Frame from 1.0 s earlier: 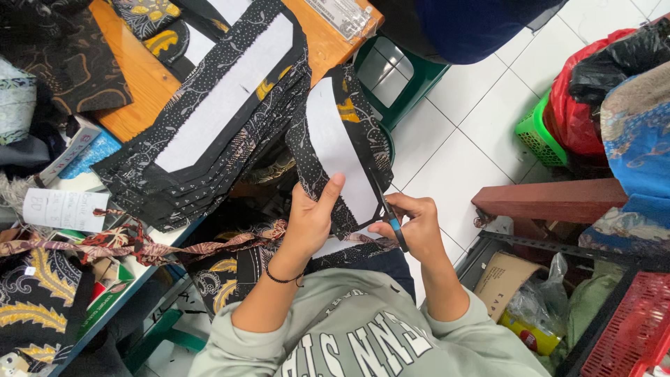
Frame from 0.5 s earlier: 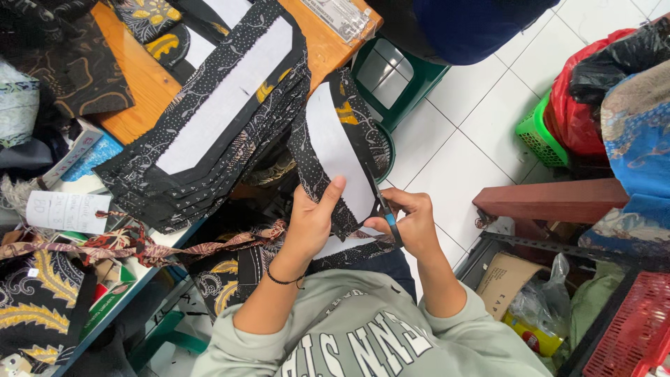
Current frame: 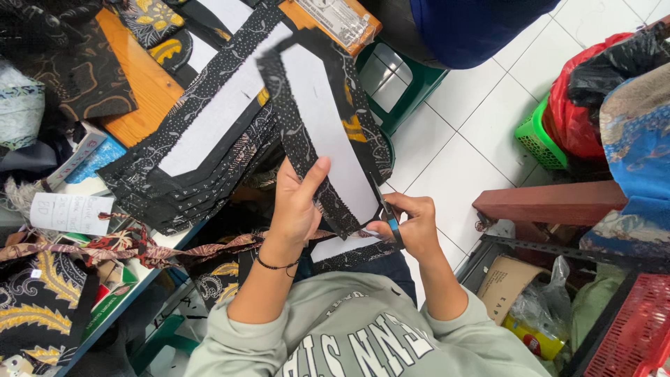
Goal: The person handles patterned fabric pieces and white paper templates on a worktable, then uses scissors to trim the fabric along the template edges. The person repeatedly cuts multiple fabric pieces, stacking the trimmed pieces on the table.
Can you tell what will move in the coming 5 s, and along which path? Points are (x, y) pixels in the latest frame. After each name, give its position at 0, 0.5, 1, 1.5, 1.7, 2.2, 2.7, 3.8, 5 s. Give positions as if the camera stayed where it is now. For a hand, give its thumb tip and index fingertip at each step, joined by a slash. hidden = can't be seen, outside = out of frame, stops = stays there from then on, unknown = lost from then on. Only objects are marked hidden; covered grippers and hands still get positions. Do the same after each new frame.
black batik fabric piece with white template: (325, 134) (323, 137) (325, 141) (334, 141) (329, 140) (329, 142) (331, 144) (341, 155) (348, 168)
scissors with blue and black handles: (389, 218) (388, 215) (388, 213) (387, 212) (387, 209) (386, 204) (384, 199) stops
left hand: (323, 163)/(326, 141) (329, 176)/(334, 159) (335, 180)/(341, 167) (331, 159)/(338, 144) (332, 157)/(338, 143) (334, 162)/(339, 151) (338, 166)/(345, 157) (343, 162)/(347, 155) (343, 156)/(346, 159)
right hand: (366, 226)/(375, 206) (363, 226)/(376, 204) (362, 223)/(375, 202) (362, 220)/(374, 200) (362, 217)/(375, 200) (360, 213)/(375, 192) (359, 208)/(377, 191) (361, 203)/(376, 182) (360, 204)/(375, 182)

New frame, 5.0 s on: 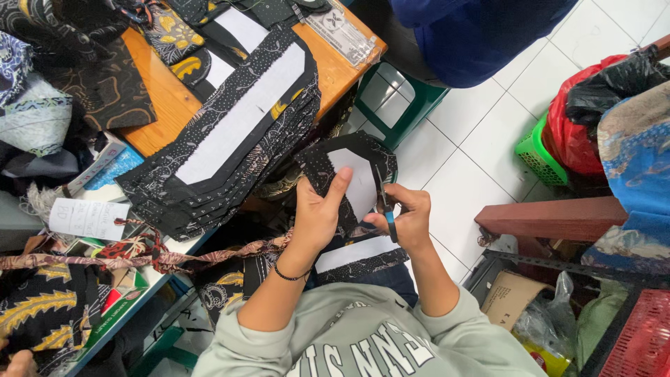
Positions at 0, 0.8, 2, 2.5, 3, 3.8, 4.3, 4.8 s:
black batik fabric piece with white template: (353, 183) (356, 186) (342, 201) (347, 206) (349, 206) (355, 213) (366, 218) (312, 229)
scissors with blue and black handles: (386, 209) (388, 208) (397, 219) (393, 214) (393, 215) (392, 213) (421, 189) (440, 198)
left hand: (349, 172)/(351, 175) (354, 180)/(363, 186) (344, 187)/(353, 185) (349, 194)/(355, 194) (351, 195)/(359, 196) (358, 204)/(362, 209) (376, 218)/(372, 208) (377, 246)/(378, 201)
right hand: (364, 218)/(378, 198) (365, 217)/(378, 197) (381, 239)/(381, 215) (379, 236)/(377, 210) (373, 229)/(378, 208) (371, 225)/(381, 207) (395, 196)/(405, 174) (408, 200)/(423, 182)

